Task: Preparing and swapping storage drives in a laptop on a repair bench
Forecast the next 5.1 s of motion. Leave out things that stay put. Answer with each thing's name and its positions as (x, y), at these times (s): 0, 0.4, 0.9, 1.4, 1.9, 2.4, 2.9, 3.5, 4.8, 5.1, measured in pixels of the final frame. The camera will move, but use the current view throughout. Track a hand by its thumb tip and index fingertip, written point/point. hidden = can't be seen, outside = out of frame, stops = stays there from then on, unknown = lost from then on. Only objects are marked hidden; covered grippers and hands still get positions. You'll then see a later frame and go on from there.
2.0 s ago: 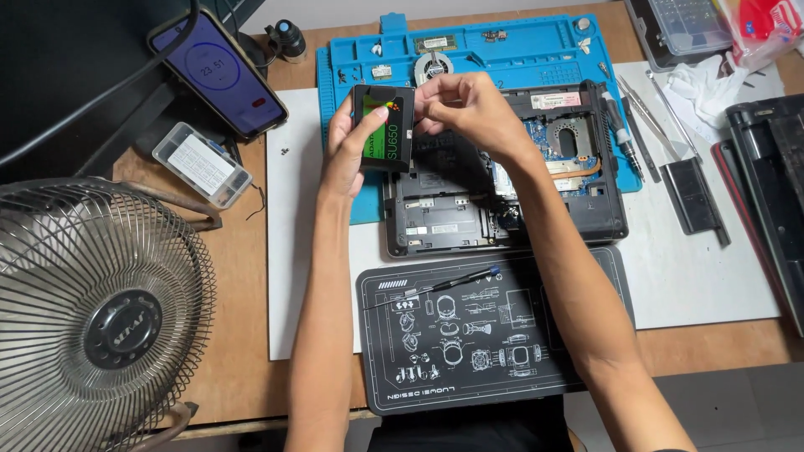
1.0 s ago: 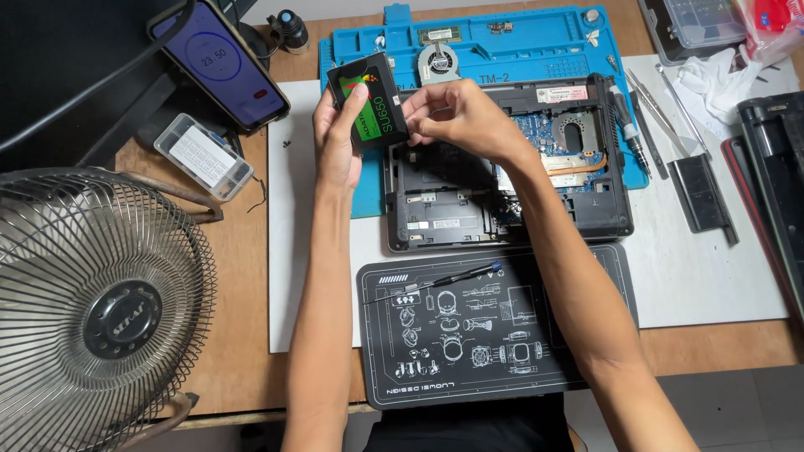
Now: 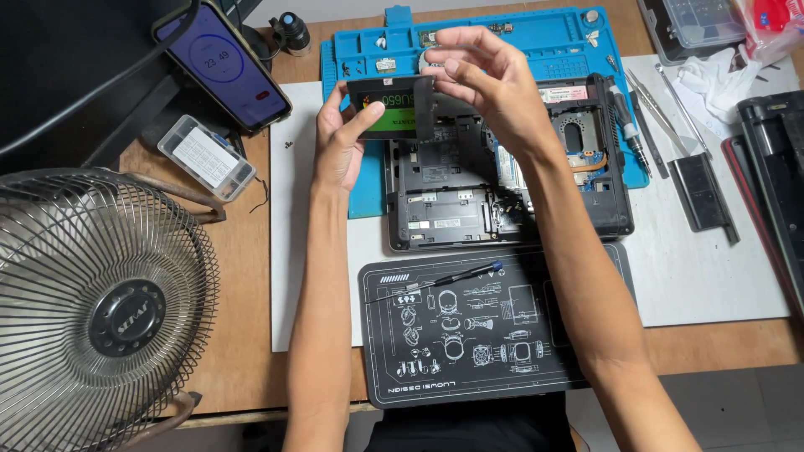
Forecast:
black SSD with green label: (387, 108) (385, 90) (401, 122) (382, 110) (389, 116) (398, 127) (403, 127) (378, 102) (382, 101) (402, 78)
black drive caddy: (392, 108) (387, 89) (400, 118) (381, 107) (387, 112) (398, 123) (403, 123) (377, 99) (381, 98) (401, 74)
left hand: (381, 107)/(367, 85) (370, 99)/(354, 80) (396, 113)/(397, 86) (372, 107)/(373, 79) (383, 110)/(377, 81) (396, 119)/(395, 88) (401, 119)/(401, 98) (369, 98)/(365, 76) (373, 97)/(372, 74) (376, 109)/(385, 90)
right hand: (443, 66)/(438, 41) (409, 106)/(419, 66) (413, 90)/(417, 62) outside outside/(463, 5) (435, 90)/(424, 90) (434, 99)/(427, 94) (423, 121)/(409, 113) (425, 128)/(411, 107) (443, 109)/(432, 86)

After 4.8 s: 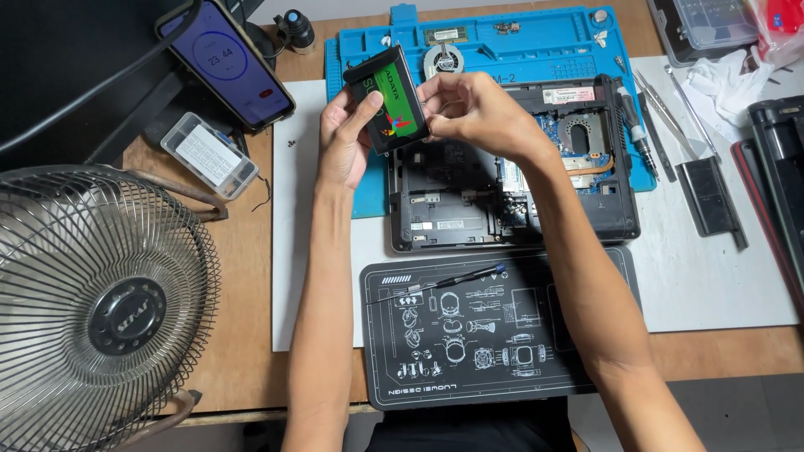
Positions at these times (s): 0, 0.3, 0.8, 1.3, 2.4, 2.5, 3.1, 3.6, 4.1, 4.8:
black SSD with green label: (387, 100) (408, 77) (414, 78) (413, 85) (415, 80) (415, 81) (417, 84) (415, 78) (415, 81) (417, 95)
black drive caddy: (386, 98) (406, 74) (412, 74) (412, 82) (413, 78) (414, 77) (416, 80) (414, 76) (414, 79) (416, 92)
left hand: (378, 96)/(378, 73) (381, 109)/(390, 90) (389, 113)/(396, 93) (393, 116)/(397, 100) (399, 122)/(398, 92) (398, 123)/(399, 93) (399, 127)/(400, 96) (399, 122)/(400, 93) (404, 125)/(405, 98) (398, 119)/(400, 101)
right hand: (430, 128)/(416, 107) (448, 110)/(438, 86) (456, 108)/(444, 85) (452, 118)/(443, 90) (456, 112)/(445, 83) (454, 115)/(445, 84) (455, 120)/(447, 85) (458, 117)/(449, 81) (455, 122)/(451, 84) (459, 128)/(448, 92)

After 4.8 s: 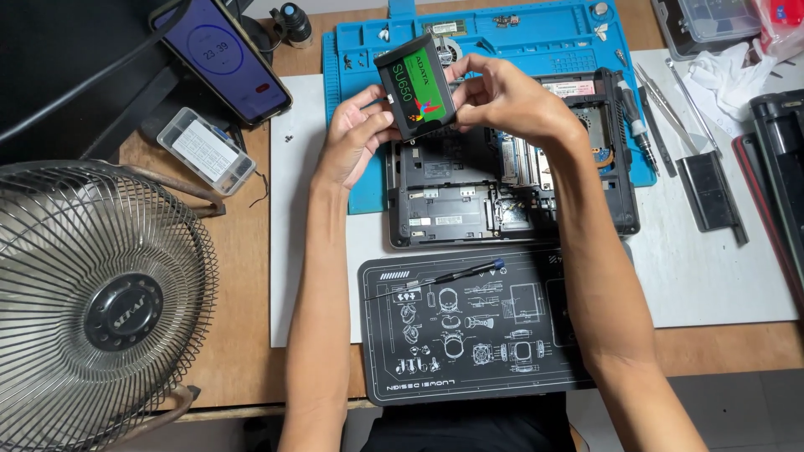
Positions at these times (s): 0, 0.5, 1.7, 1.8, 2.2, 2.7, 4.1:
black SSD with green label: (416, 88) (416, 91) (411, 85) (411, 85) (415, 88) (446, 64) (470, 41)
black drive caddy: (415, 85) (415, 88) (406, 83) (405, 85) (398, 96) (405, 92) (389, 109)
left hand: (396, 112)/(399, 95) (395, 117)/(400, 92) (401, 119)/(398, 79) (404, 119)/(400, 77) (403, 121)/(401, 80) (391, 115)/(393, 74) (385, 93)/(389, 81)
right hand: (458, 122)/(447, 85) (456, 124)/(445, 87) (400, 132)/(418, 64) (401, 131)/(412, 62) (414, 118)/(416, 75) (449, 55)/(450, 59) (472, 32)/outside

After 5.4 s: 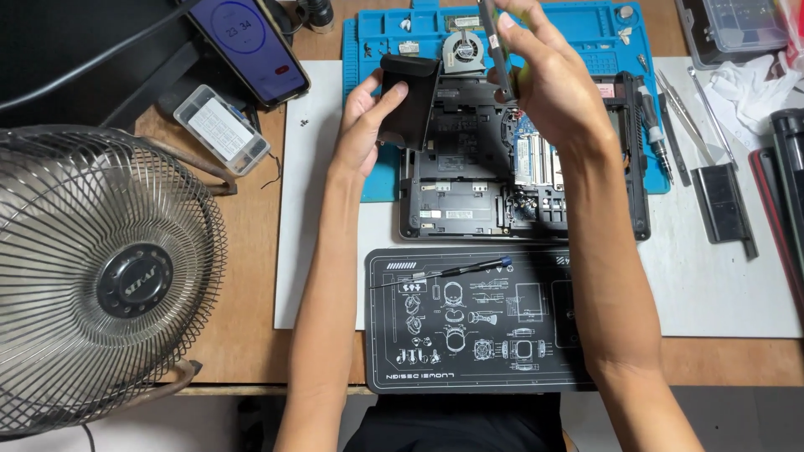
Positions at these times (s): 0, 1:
black SSD with green label: (496, 48) (415, 112)
black drive caddy: (408, 102) (297, 178)
left hand: (406, 86)/(410, 62) (292, 177)/(269, 150)
right hand: (503, 24)/(482, 1) (424, 104)/(406, 71)

